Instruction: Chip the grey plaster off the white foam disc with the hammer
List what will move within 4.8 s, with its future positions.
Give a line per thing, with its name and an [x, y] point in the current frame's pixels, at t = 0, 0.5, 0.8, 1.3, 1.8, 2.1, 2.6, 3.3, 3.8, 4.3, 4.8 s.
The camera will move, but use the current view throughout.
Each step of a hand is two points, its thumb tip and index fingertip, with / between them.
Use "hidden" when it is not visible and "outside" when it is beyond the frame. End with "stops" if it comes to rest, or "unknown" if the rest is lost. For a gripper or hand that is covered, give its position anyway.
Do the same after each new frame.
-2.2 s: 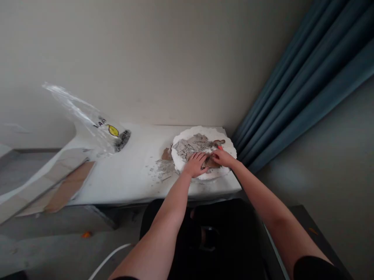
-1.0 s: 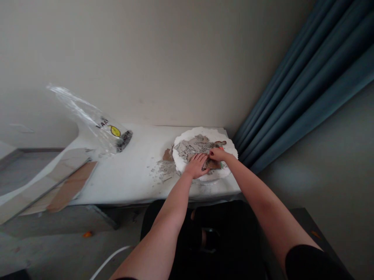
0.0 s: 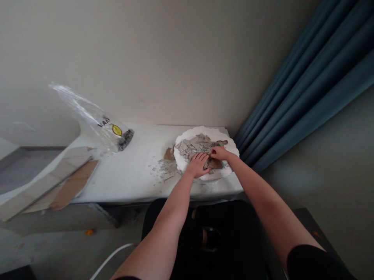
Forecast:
claw hammer with red and black handle: [224, 148] [224, 148] [224, 148] [224, 148] [224, 148] [224, 148] [224, 148] [224, 148] [224, 148] [224, 148] [231, 156]
left hand: [210, 169]/[210, 156] [210, 169]/[210, 157] [211, 169]/[210, 157] [211, 169]/[210, 157] [210, 170]/[210, 159] [211, 169]/[212, 158] [209, 171]/[207, 160] [218, 207]/[220, 200] [216, 160]/[208, 156] [212, 160]/[207, 158] [204, 159]/[202, 159]
right hand: [212, 155]/[211, 156] [213, 153]/[212, 154] [216, 154]/[215, 155] [219, 151]/[217, 152] [217, 163]/[214, 163] [214, 182]/[212, 174] [209, 224]/[205, 205] [193, 248]/[191, 224] [207, 186]/[205, 180] [225, 160]/[224, 155] [226, 162]/[226, 158]

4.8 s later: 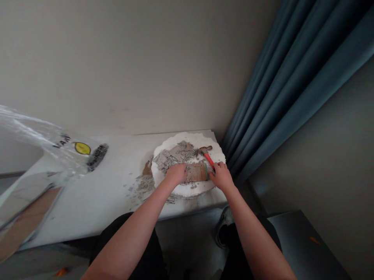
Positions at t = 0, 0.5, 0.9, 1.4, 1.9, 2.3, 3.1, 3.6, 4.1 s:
claw hammer with red and black handle: [214, 166] [215, 168] [215, 167] [216, 168] [216, 168] [216, 168] [214, 176] [211, 184] [211, 183]
left hand: [186, 171]/[185, 171] [183, 168]/[184, 170] [194, 167]/[194, 168] stops

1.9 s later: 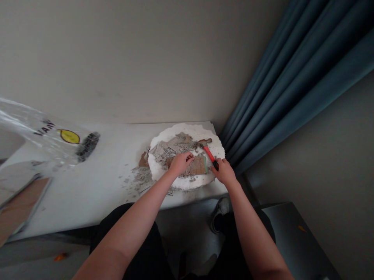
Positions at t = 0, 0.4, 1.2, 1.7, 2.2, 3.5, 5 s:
claw hammer with red and black handle: [214, 162] [214, 162] [213, 170] [211, 178] [211, 177] [210, 175] hidden

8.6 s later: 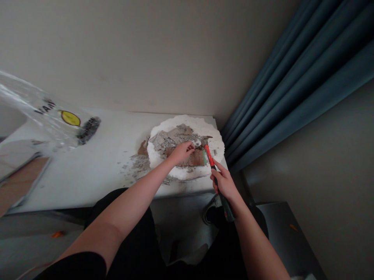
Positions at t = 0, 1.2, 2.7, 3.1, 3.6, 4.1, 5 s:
left hand: [194, 150]/[194, 151] [194, 152]/[193, 144] [195, 153]/[193, 145] [194, 153]/[193, 145] [194, 154]/[194, 144] [187, 149]/[190, 139] [186, 154]/[187, 155]
right hand: [210, 170]/[210, 159] [208, 173]/[208, 160] [208, 174]/[207, 160] [207, 174]/[207, 161] [207, 174]/[207, 160] [204, 175]/[205, 163] [210, 172]/[212, 160]

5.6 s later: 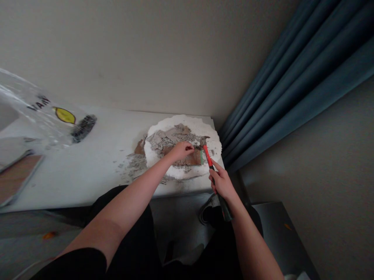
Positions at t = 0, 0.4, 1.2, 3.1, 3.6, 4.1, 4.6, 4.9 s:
left hand: [194, 151]/[193, 152] [193, 150]/[192, 149] [193, 150]/[192, 150] [194, 152]/[193, 139] [182, 146]/[184, 143] [179, 152]/[179, 153] [186, 148]/[187, 148] [196, 154]/[193, 151]

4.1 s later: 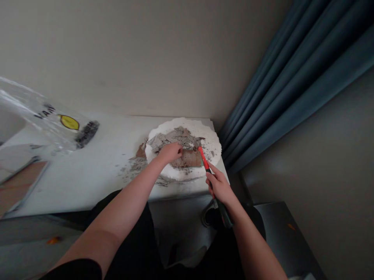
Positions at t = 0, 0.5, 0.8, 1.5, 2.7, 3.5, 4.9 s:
left hand: [180, 153]/[179, 154] [186, 149]/[187, 149] [196, 156]/[193, 153] [195, 151]/[194, 153] [196, 152]/[194, 154] [196, 152]/[194, 154] [181, 151]/[180, 152]

